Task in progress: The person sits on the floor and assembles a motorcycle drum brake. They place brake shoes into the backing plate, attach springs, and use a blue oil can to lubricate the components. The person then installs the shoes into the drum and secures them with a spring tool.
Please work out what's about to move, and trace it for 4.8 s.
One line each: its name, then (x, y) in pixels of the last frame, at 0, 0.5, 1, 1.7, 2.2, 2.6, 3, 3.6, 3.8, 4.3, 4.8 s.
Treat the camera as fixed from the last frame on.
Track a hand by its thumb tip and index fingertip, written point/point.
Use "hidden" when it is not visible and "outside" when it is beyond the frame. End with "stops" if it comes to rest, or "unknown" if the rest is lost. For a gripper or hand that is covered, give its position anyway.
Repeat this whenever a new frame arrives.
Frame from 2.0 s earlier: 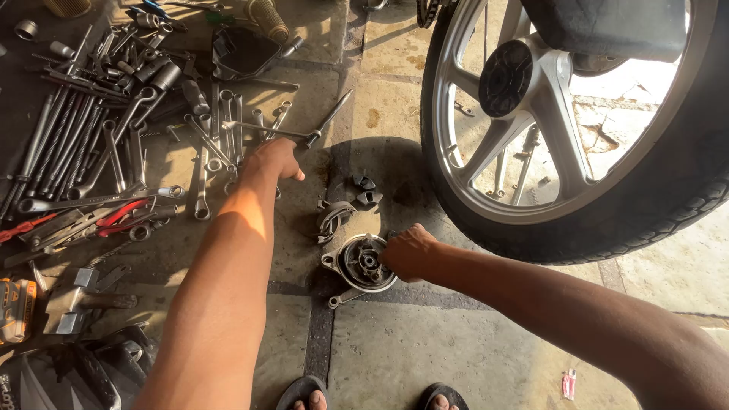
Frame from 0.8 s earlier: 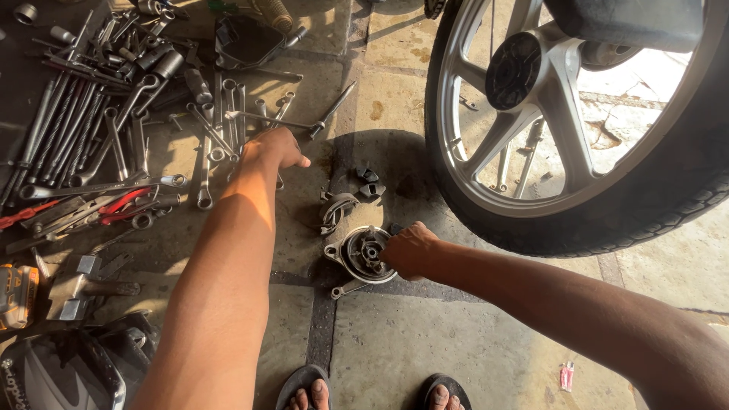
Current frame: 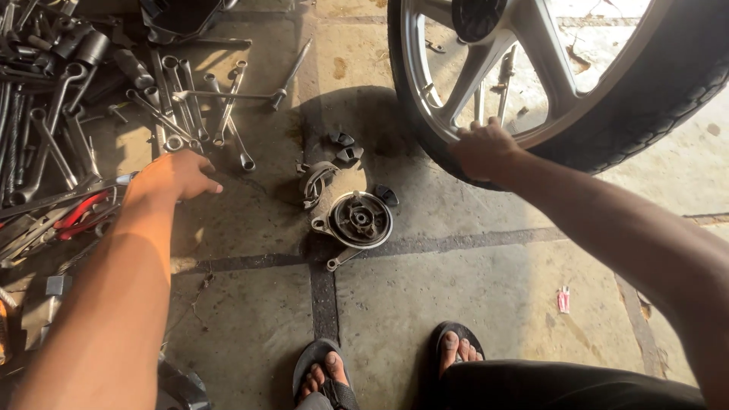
small strip of sandpaper: hidden hidden hidden hidden hidden hidden hidden (313, 260) (315, 258) (331, 203) (311, 266)
metal axle spacer sleeve: hidden hidden hidden (526, 191) (526, 191) hidden hidden hidden hidden (562, 190) (569, 206)
left hand: (216, 190)/(207, 169) (355, 214)/(350, 193) (338, 262)/(331, 228) (369, 308)/(360, 280) (303, 266)/(291, 244) (131, 230)/(133, 234) (317, 274)/(317, 275) (356, 251)/(353, 237) (355, 247)/(354, 241) (372, 236)/(354, 213) (369, 250)/(356, 220)
right hand: (462, 156)/(454, 148) (421, 213)/(413, 201) (420, 210)/(428, 201) (374, 247)/(361, 225) (344, 274)/(346, 243) (333, 278)/(333, 248) (349, 268)/(353, 243) (554, 191)/(621, 176) (577, 155)/(686, 142) (536, 197)/(570, 180) (373, 299)/(384, 248)

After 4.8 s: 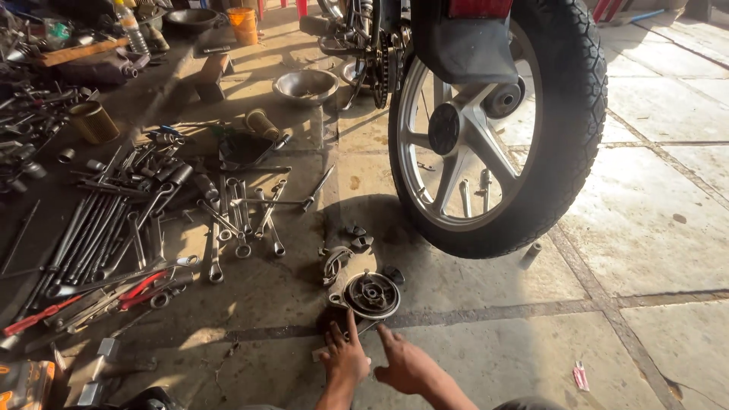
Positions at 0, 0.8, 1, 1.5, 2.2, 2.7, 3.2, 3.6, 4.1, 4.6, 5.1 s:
round metal brake backing plate: (371, 295) (380, 310) (380, 317) (371, 324) (368, 327) (367, 326) (358, 331) (369, 335) (370, 321) (363, 341) (363, 341)
motorcycle wheel with black tyre: (469, 128) (469, 128) (469, 128) (469, 128) (469, 128) (469, 128) (469, 128) (469, 128) (469, 125) (497, 155) (532, 229)
left hand: (371, 327)/(358, 299) (376, 349)/(366, 346) (384, 348)/(371, 346) (363, 329)/(353, 348) (360, 326)/(366, 336) (368, 334)/(369, 345) (321, 104)/(300, 82) (366, 293)/(355, 263) (398, 370)/(370, 317) (403, 363)/(374, 309) (490, 342)/(456, 301)
right hand: (378, 374)/(383, 320) (387, 333)/(384, 339) (379, 333)/(374, 341) (367, 369)/(367, 367) (372, 347)/(366, 352) (366, 351)/(361, 352) (365, 356)/(367, 342) (374, 355)/(378, 348) (532, 129)/(598, 96) (589, 219)/(671, 185) (711, 218)/outside

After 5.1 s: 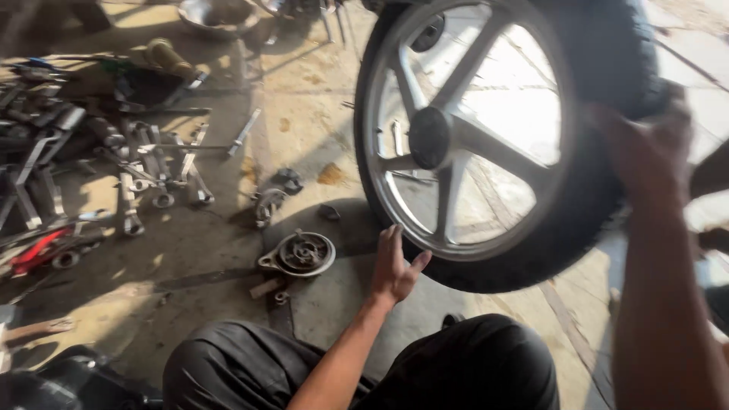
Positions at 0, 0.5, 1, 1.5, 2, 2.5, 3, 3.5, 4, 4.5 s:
motorcycle wheel with black tyre: (467, 137) (465, 195) (540, 290) (490, 228) (490, 228) (480, 205) (444, 210) (444, 248) (456, 243) (456, 243)
silver brake shoe: hidden hidden hidden hidden (540, 400) (577, 403) (440, 226) (380, 292) (388, 268) (398, 234)
silver brake shoe: hidden hidden hidden hidden (550, 399) (583, 408) (444, 230) (385, 296) (393, 270) (403, 237)
left hand: (428, 252)/(397, 223) (510, 312)/(517, 301) (378, 258)/(364, 239) (345, 312)/(338, 305) (431, 236)/(416, 217) (440, 282)/(432, 257) (449, 317)/(429, 286) (364, 290)/(346, 283) (413, 296)/(416, 276) (392, 233)/(392, 227)
right hand: (596, 116)/(637, 95) (585, 253)/(682, 237) (696, 346)/(695, 337) (439, 278)/(443, 258) (531, 336)/(542, 338) (531, 380)/(546, 376) (451, 222)/(453, 216) (405, 276)/(418, 275) (408, 289)/(417, 287) (436, 257)/(443, 261)

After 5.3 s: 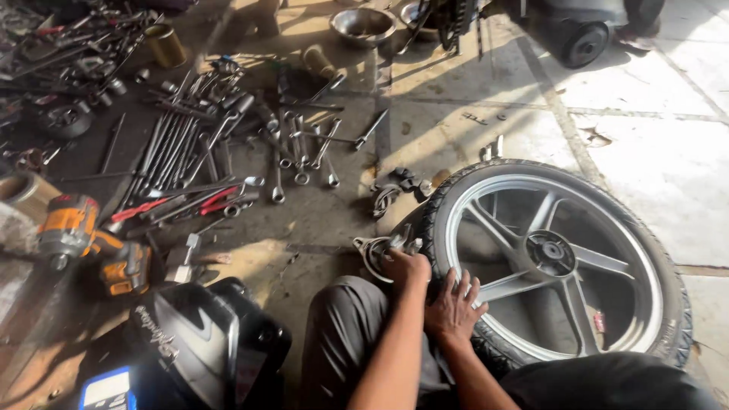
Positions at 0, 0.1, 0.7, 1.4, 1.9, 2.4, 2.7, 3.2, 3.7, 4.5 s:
motorcycle wheel with black tyre: (550, 254) (546, 251) (581, 228) stops
dark worn brake shoe: (383, 199) (383, 199) (383, 199) (379, 207) (376, 213) (373, 211) (385, 197) (386, 200) (365, 207) (365, 193)
dark worn brake shoe: (390, 197) (390, 197) (390, 197) (397, 206) (403, 212) (423, 213) (428, 209) (424, 210) (420, 210) (420, 189)
silver brake shoe: (401, 241) (408, 246) (409, 219) stops
silver brake shoe: (412, 245) (413, 251) (417, 256) (421, 261) stops
left hand: (410, 254)/(393, 249) (416, 266)/(402, 259) (400, 264)/(392, 254) (373, 216)/(370, 195) (369, 220)/(366, 217) (374, 222)/(372, 219) (365, 207)/(364, 206) (356, 204)/(357, 205) (371, 208)/(372, 210) (362, 202)/(368, 200)
right hand: (430, 297)/(459, 269) (429, 290)/(453, 263) (418, 225)/(440, 220) (377, 196)/(372, 174) (406, 207)/(405, 214) (385, 219)/(390, 218) (392, 206)/(389, 206) (397, 211)/(393, 213) (423, 217)/(441, 212) (414, 204)/(418, 201)

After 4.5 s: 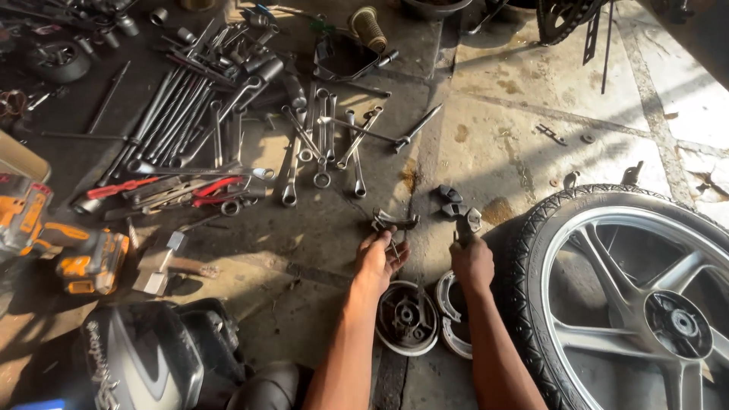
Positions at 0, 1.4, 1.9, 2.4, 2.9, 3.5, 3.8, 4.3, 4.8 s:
dark worn brake shoe: (394, 222) (402, 235) stops
dark worn brake shoe: (464, 229) (381, 245) stops
silver brake shoe: (445, 296) (449, 316) (446, 305) (449, 303) (444, 300) (439, 296) (439, 300) (442, 312) (481, 298)
left hand: (388, 230)/(396, 228) (426, 283)/(425, 275) (424, 278)/(422, 274) (428, 283)/(428, 275) (431, 278)/(426, 277) (435, 283)/(429, 280) (428, 281)/(425, 281) (408, 268)/(407, 266) (439, 286)/(424, 276)
right hand: (452, 243)/(457, 238) (463, 286)/(445, 284) (451, 275)/(438, 276) (457, 276)/(441, 274) (458, 276)/(437, 267) (450, 276)/(437, 269) (446, 278)/(437, 270) (448, 274)/(436, 276) (496, 270)/(486, 270)

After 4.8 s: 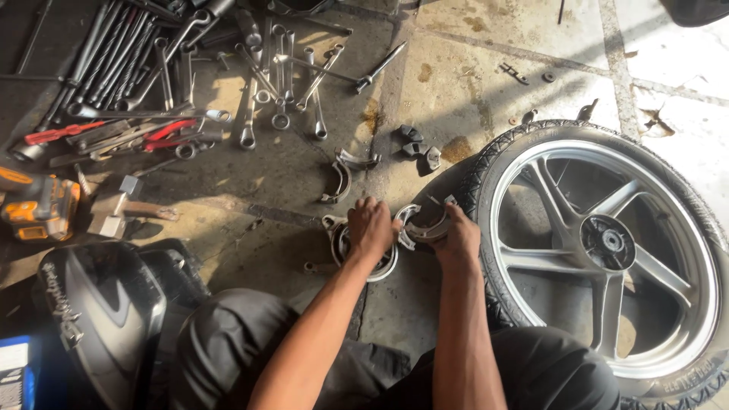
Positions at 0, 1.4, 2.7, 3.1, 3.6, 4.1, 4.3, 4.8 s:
silver brake shoe: (432, 228) (401, 215) (403, 223) (402, 216) (407, 214) (419, 215) (416, 213) (408, 211)
silver brake shoe: (403, 220) (381, 192) (370, 201) (366, 192) (363, 188) (363, 182) (365, 191) (364, 192)
small brake spring: hidden (395, 198) (387, 196) (384, 185) stops
left hand: (398, 224)/(383, 215) (377, 196)/(375, 188) (378, 183)/(379, 185) (374, 179)/(377, 175) stops
right hand: (451, 205)/(442, 206) (412, 195)/(407, 195) (397, 187)/(391, 194) (394, 182)/(391, 185) (397, 181)/(395, 188) (407, 179)/(403, 179) (401, 176)/(399, 180) (395, 178)/(393, 180)

